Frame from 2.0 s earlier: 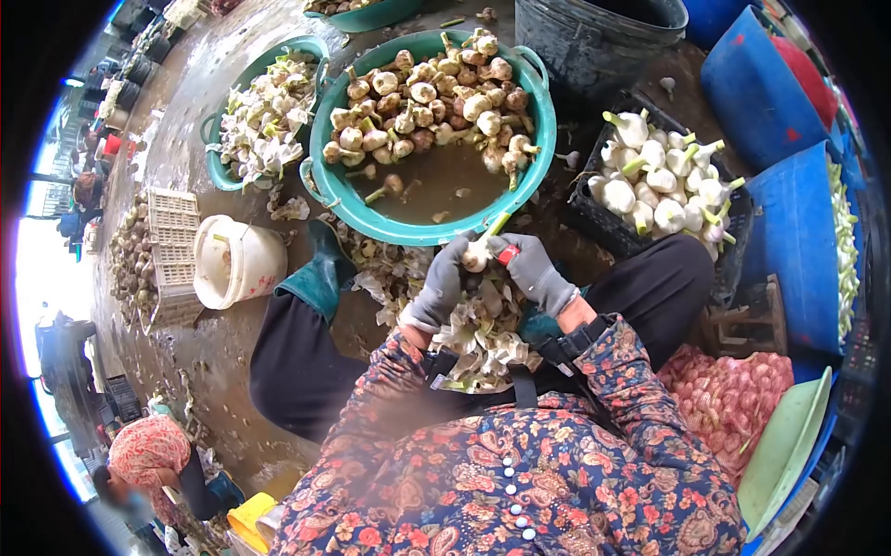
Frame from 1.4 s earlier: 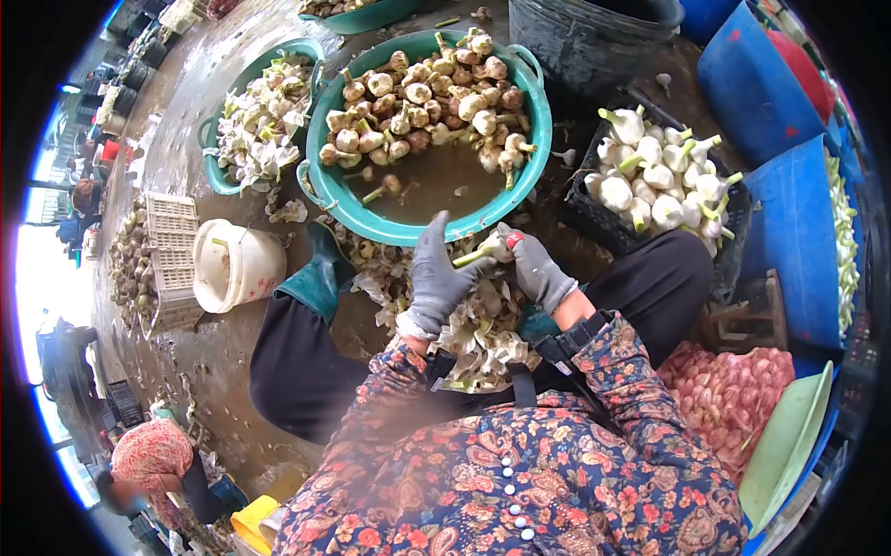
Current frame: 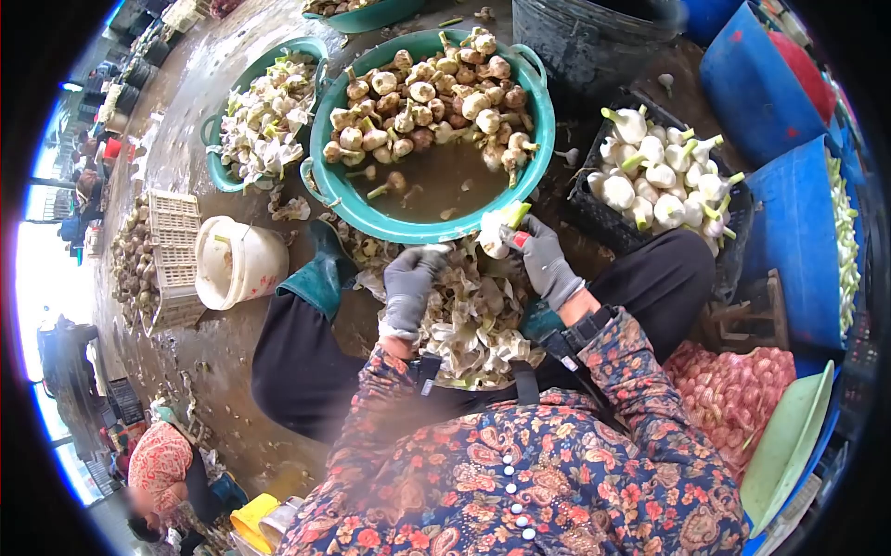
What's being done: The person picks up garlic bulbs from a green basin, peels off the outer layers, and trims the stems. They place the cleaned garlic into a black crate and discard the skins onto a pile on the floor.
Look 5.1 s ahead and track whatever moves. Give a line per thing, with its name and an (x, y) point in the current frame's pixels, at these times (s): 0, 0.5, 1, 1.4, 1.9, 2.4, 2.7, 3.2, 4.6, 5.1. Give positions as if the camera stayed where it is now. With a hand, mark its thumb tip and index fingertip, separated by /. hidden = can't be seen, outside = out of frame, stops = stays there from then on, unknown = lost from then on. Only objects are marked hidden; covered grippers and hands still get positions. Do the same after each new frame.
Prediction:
small red-handled knife: (519, 238) (526, 232) (522, 228) (523, 221) (515, 185) (496, 214) (514, 224) (498, 251) (505, 240) (513, 232)
garlic bulb with green stem: (395, 181) (395, 181) (395, 181) (395, 181) (449, 183) (473, 224) (477, 231) (479, 245) (466, 239) (485, 242)
left hand: (434, 248)/(436, 247) (448, 251)/(452, 251) (483, 257)/(479, 231) (431, 206)/(414, 197) (454, 200)/(456, 187) (477, 242)/(470, 201) (485, 247)/(480, 213) (479, 249)/(479, 247) (450, 226)/(477, 231) (485, 254)/(474, 221)
right hand: (497, 235)/(500, 231) (508, 229)/(494, 231) (506, 219)/(496, 232) (522, 209)/(508, 216) (514, 170)/(489, 199) (483, 199)/(489, 219) (504, 208)/(490, 221) (482, 240)/(483, 235) (491, 229)/(484, 236) (503, 217)/(472, 236)

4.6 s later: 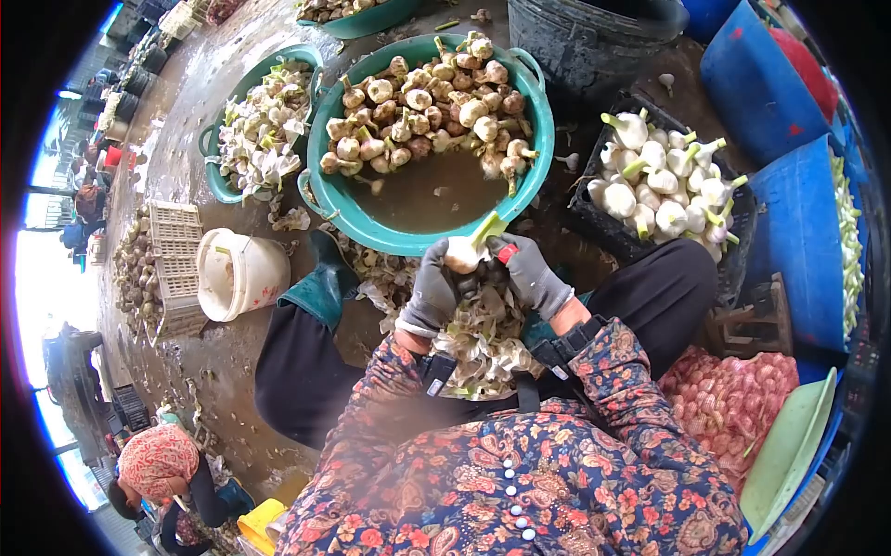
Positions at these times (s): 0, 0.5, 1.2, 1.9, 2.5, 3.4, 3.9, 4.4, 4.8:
small red-handled knife: (504, 253) (511, 247) (502, 253) (508, 245) (515, 235) (574, 207) (519, 229) (513, 248) (507, 254)
garlic bulb with green stem: (464, 256) (482, 258) (479, 260) (483, 256) (490, 246) (547, 193) hidden hidden hidden
garlic bulb with green stem: hidden hidden hidden hidden hidden (508, 171) (492, 237) (474, 257) (476, 262)
left hand: (448, 241)/(475, 246) (483, 268)/(472, 234) (494, 285)/(476, 241) (476, 274)/(469, 253) (500, 332)/(490, 324) (517, 175)/(498, 165) (490, 222)/(482, 207) (491, 268)/(476, 240) (469, 250)/(480, 246)
right hand: (489, 243)/(483, 249) (501, 232)/(469, 251) (487, 251)/(467, 253) (492, 232)/(479, 227) (505, 225)/(492, 225) (578, 190)/(557, 187) (508, 211)/(504, 220) (501, 230)/(494, 250) (493, 239)/(491, 253)

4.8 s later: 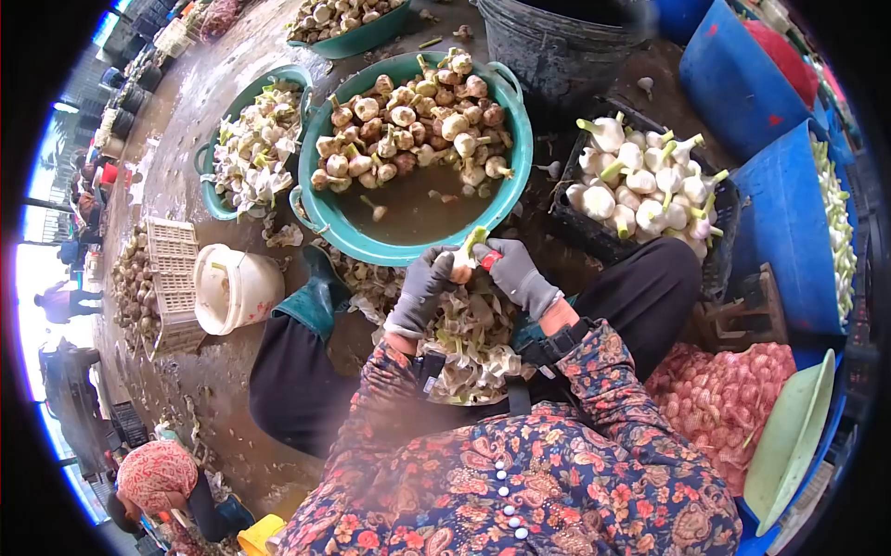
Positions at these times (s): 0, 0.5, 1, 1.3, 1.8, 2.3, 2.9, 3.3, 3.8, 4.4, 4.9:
small red-handled knife: (487, 259) (482, 258) (469, 282) (512, 236) (522, 222) (533, 207) (492, 251) (494, 248) (490, 265) (522, 230) (504, 234)
garlic bulb with green stem: (458, 267) (460, 263) (442, 256) (484, 245) (567, 187) hidden hidden hidden hidden hidden hidden
large garlic bulb with green stem: (472, 175) (472, 175) (472, 175) (472, 175) (472, 175) (473, 171) (459, 255) (474, 265) (466, 256) (494, 230) (701, 127)
left hand: (449, 254)/(461, 251) (465, 266)/(459, 250) (429, 250)/(438, 245) (470, 331)/(473, 329) (457, 223)/(436, 217) (483, 180)/(468, 179) (460, 260)/(452, 247) (470, 266)/(458, 233) (429, 248)/(444, 243) (440, 351)/(431, 343) (461, 220)/(443, 195)
right hand: (473, 245)/(473, 258) (469, 249)/(465, 257) (463, 271)/(448, 255) (503, 222)/(495, 227) (579, 183)/(552, 179) (526, 187)/(509, 207) (482, 234)/(477, 245) (483, 231)/(464, 252) (473, 255)/(471, 235) (510, 225)/(490, 227) (600, 167)/(541, 176)

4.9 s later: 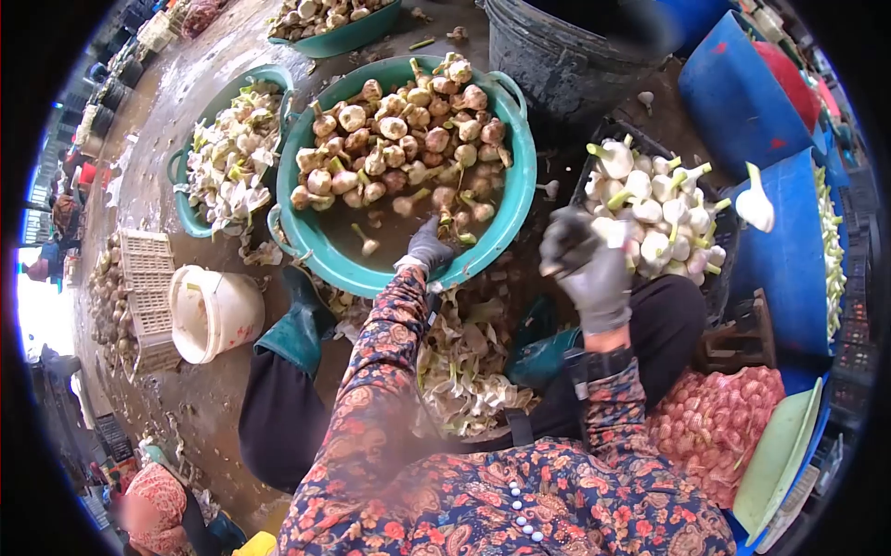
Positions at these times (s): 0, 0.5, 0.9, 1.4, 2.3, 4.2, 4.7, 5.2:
small red-handled knife: (511, 275) (492, 278) (496, 289) (495, 292) (500, 282) (482, 309) (485, 277) (505, 287)
pinkish garlic bulb with green stem: (443, 229) (459, 288) (450, 298) (451, 299) (481, 302) hidden hidden hidden
garlic bulb with green stem: hidden hidden hidden hidden hidden (442, 206) (461, 288) (479, 306)
left hand: (456, 247)/(437, 217) (480, 301)/(453, 266) (470, 306)/(447, 284) (431, 285)/(465, 286) (473, 306)/(450, 267) (431, 234)/(443, 205) (472, 307)/(460, 266) (483, 326)/(454, 276)
right hand: (627, 216)/(564, 223) (481, 264)/(487, 281) (482, 278)/(480, 298) (488, 285)/(491, 287) (492, 265)/(474, 283) (471, 299)/(483, 294) (476, 262)/(481, 279) (474, 304)/(466, 279)

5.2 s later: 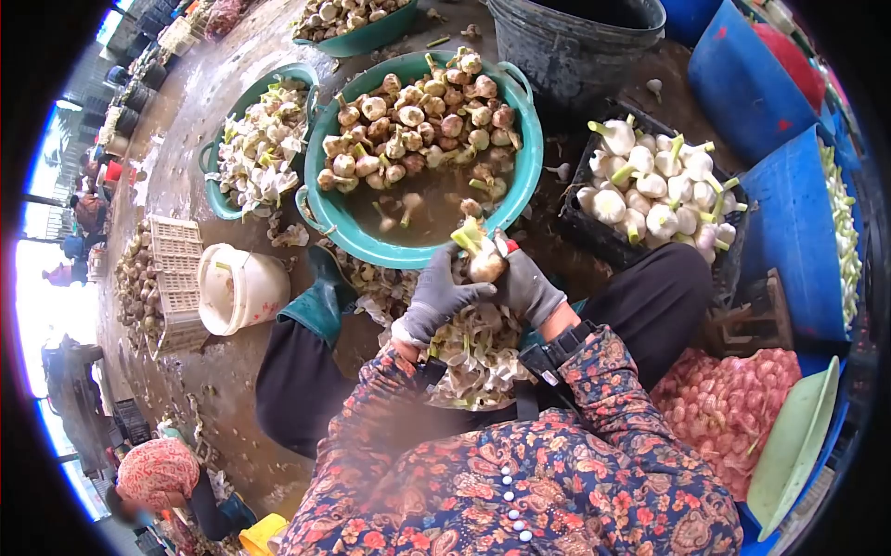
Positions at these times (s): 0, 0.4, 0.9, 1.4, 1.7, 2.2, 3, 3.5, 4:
small red-handled knife: (508, 246) (494, 265) (505, 246) (496, 248) (533, 233) (568, 202) (488, 249) (500, 245) (483, 277)
garlic bulb with green stem: (484, 264) (483, 272) (480, 265) (478, 270) (507, 245) (729, 194) hidden hidden hidden
garlic bulb with short stem: hidden hidden (461, 206) (461, 206) (461, 206) (461, 204) (466, 256) (482, 258) (467, 263)
left hand: (488, 283)/(462, 238) (456, 258)/(460, 255) (450, 283)/(459, 279) (466, 271)/(462, 262) (416, 322)/(418, 320) (474, 212)/(448, 190) (482, 272)/(466, 235) (481, 265)/(452, 218) (449, 256)/(455, 253)
right hand: (478, 261)/(472, 240) (472, 256)/(467, 251) (495, 234)/(490, 234) (483, 238)/(481, 239) (521, 228)/(508, 227) (562, 179)/(521, 192) (478, 235)/(483, 251) (497, 226)/(472, 246) (459, 271)/(460, 248)

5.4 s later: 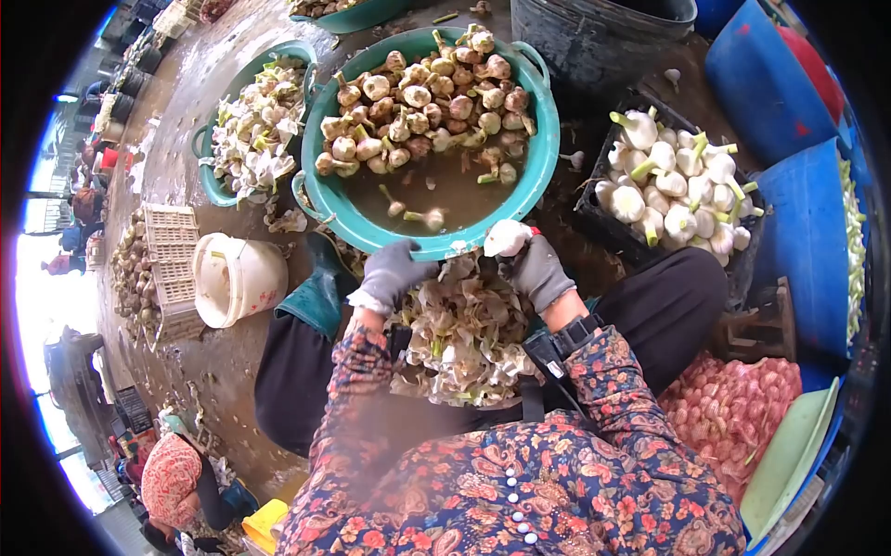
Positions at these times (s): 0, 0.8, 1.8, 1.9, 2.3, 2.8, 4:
small red-handled knife: (533, 231) hidden (525, 254) (528, 247) (504, 265) (499, 273) (519, 228)
garlic bulb with short stem: (505, 239) (602, 65) hidden hidden hidden hidden hidden
garlic bulb with green stem: (433, 220) (430, 210) (484, 263) (487, 258) (486, 263) (463, 257) hidden
small garlic bulb with thin stem: (395, 208) (395, 208) (395, 208) (395, 208) (395, 208) (395, 208) (447, 216)
left hand: (438, 271)/(419, 256) (444, 213)/(421, 201) (488, 268)/(485, 246) (493, 270)/(487, 242) (488, 265)/(486, 259) (452, 248)/(459, 246) (457, 225)/(446, 212)
right hand: (520, 225)/(504, 224) (622, 113)/(573, 101) (512, 235)/(498, 249) (515, 231)/(495, 247) (491, 254)/(496, 254) (495, 263)/(484, 239) (510, 205)/(499, 231)

